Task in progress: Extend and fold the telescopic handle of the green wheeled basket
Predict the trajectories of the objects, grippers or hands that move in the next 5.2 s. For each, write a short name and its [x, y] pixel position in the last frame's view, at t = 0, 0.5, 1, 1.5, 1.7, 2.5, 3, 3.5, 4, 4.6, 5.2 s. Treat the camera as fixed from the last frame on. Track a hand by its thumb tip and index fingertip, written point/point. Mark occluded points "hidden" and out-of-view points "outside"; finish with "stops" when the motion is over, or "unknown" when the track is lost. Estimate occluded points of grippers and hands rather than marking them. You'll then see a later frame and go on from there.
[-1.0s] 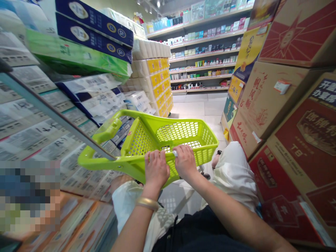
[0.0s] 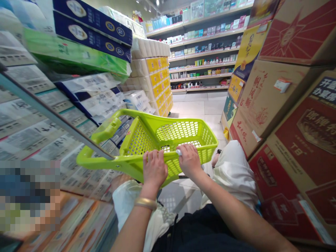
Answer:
small white wipe: [179, 153] [168, 154] [167, 155] [175, 153] [166, 154] [172, 153] [165, 154] [167, 153] [185, 149] [183, 151] [190, 153]
left hand: [162, 163]/[163, 153] [161, 163]/[162, 154] [162, 162]/[162, 153] [162, 163]/[162, 154] [161, 162]/[162, 154] [162, 163]/[162, 154] [161, 161]/[162, 154] [163, 161]/[162, 153] [160, 162]/[161, 151] [171, 162]/[175, 145] [173, 162]/[174, 147]
right hand: [180, 154]/[175, 150] [172, 155]/[167, 152] [170, 154]/[165, 152] [176, 154]/[172, 150] [169, 154]/[164, 153] [174, 154]/[169, 151] [167, 154]/[164, 153] [170, 153]/[167, 153] [188, 151]/[183, 148] [185, 152]/[181, 149] [193, 155]/[187, 150]

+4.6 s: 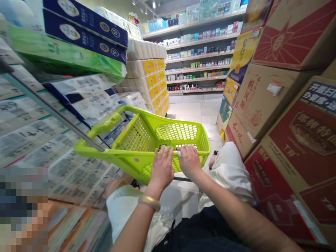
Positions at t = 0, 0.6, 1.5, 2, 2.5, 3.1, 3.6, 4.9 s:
green wheeled shopping basket: [156, 142] [158, 142] [157, 142] [157, 143] [157, 142] [159, 141] [163, 138] [166, 132]
small white wipe: [180, 154] [187, 156] [170, 160] [184, 161] [183, 161] [197, 164] [190, 171] [180, 156]
left hand: [168, 166]/[171, 149] [170, 166]/[171, 150] [169, 167]/[168, 154] [168, 168]/[167, 154] [167, 168]/[167, 154] [168, 168]/[169, 154] [160, 165]/[162, 151] [162, 166]/[164, 152]
right hand: [182, 155]/[178, 152] [190, 158]/[184, 153] [173, 159]/[169, 157] [187, 163]/[181, 158] [187, 163]/[181, 158] [202, 168]/[194, 161] [196, 175]/[187, 165] [184, 156]/[178, 153]

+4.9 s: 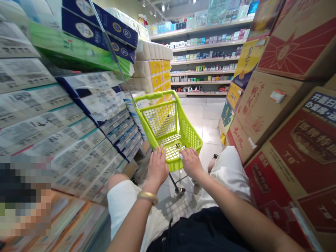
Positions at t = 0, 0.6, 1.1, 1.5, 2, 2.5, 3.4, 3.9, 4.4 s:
small white wipe: [181, 155] [175, 160] [170, 161] [182, 155] [180, 157] [174, 161] [171, 161] [180, 157] [185, 156]
left hand: [163, 164]/[166, 150] [166, 168]/[168, 155] [166, 167]/[167, 155] [166, 170]/[166, 155] [165, 170]/[166, 156] [164, 170]/[165, 156] [165, 168]/[166, 157] [165, 170]/[166, 156] [163, 171]/[164, 157]
right hand: [185, 156]/[180, 153] [179, 159]/[174, 157] [173, 160]/[170, 159] [185, 156]/[180, 154] [182, 157]/[177, 156] [177, 160]/[172, 159] [174, 160]/[171, 160] [181, 158]/[178, 157] [187, 157]/[182, 155]

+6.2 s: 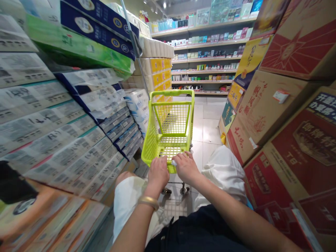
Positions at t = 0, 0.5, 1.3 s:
small white wipe: [174, 162] [174, 165] [181, 151]
right hand: [177, 163]/[173, 162] [176, 164]/[172, 163] [183, 152]/[177, 151]

